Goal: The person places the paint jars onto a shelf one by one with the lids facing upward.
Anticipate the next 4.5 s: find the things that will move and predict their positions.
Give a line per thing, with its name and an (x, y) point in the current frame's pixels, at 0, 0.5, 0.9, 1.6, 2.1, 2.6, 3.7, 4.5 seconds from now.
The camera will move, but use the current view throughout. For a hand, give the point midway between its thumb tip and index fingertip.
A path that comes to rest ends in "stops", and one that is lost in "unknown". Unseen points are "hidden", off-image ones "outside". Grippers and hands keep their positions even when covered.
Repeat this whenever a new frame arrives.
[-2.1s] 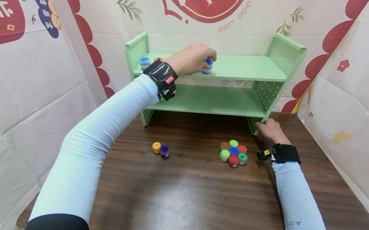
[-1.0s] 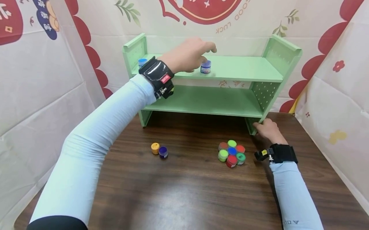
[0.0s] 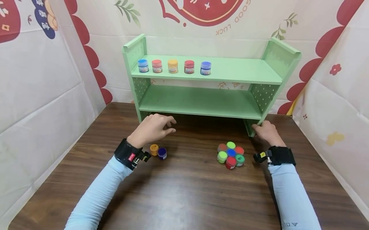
orange paint jar: (154, 150) (154, 150) (154, 147) (162, 141) (164, 140) (164, 138) (206, 85) (223, 67)
left hand: (181, 128) (165, 142) (162, 145) (170, 138) (171, 137) (170, 135) (213, 81) (231, 64)

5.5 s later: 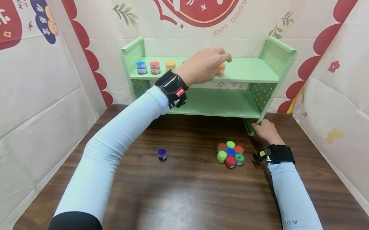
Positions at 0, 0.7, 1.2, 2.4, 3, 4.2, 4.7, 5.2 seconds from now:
dark purple paint jar: (163, 154) (163, 154) (163, 154) (169, 147) (173, 143) (206, 115) (237, 68) (239, 70)
left hand: (232, 68) (205, 117) (182, 141) (176, 148) (182, 143) (214, 114) (244, 69) (247, 66)

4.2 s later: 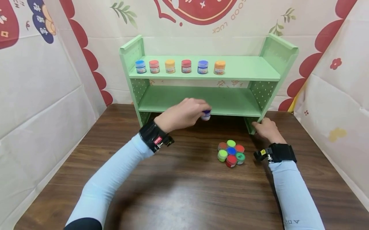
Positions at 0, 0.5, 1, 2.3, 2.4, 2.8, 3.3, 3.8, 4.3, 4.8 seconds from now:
dark purple paint jar: (206, 114) (237, 67) (239, 68) (236, 67) stops
left hand: (214, 114) (244, 67) (247, 65) (200, 98) (183, 97) (136, 92) (146, 109) (147, 115) stops
right hand: (261, 125) (261, 124) (260, 124) (260, 125) (260, 126) (260, 125) (263, 130) (234, 138) (231, 142) (234, 139)

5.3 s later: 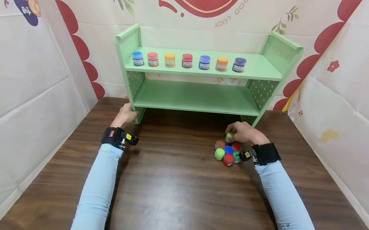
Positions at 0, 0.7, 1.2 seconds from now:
lime green paint jar: (229, 137) (241, 128) (269, 78)
right hand: (233, 137) (244, 125) (273, 78)

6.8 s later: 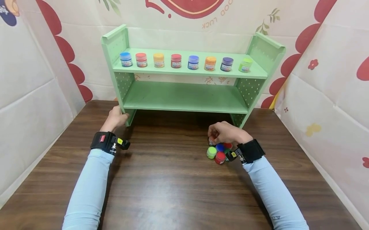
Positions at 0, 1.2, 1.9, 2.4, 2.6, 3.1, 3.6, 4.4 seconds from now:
brown paint jar: (212, 141) (231, 110) (236, 100) stops
right hand: (218, 140) (237, 109) (242, 100) (240, 100) (239, 101) (231, 93) (229, 130) (231, 140)

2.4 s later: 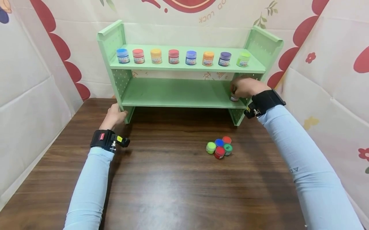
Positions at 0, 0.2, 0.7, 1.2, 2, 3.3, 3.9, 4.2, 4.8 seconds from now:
orange-red paint jar: (227, 141) (227, 141) (227, 141) (227, 141) (226, 138) (226, 133) (226, 132) (224, 128) (222, 94)
right hand: (239, 95) (238, 96) (229, 88) (227, 125) (230, 135) (230, 132) (230, 131) (230, 125) (227, 96)

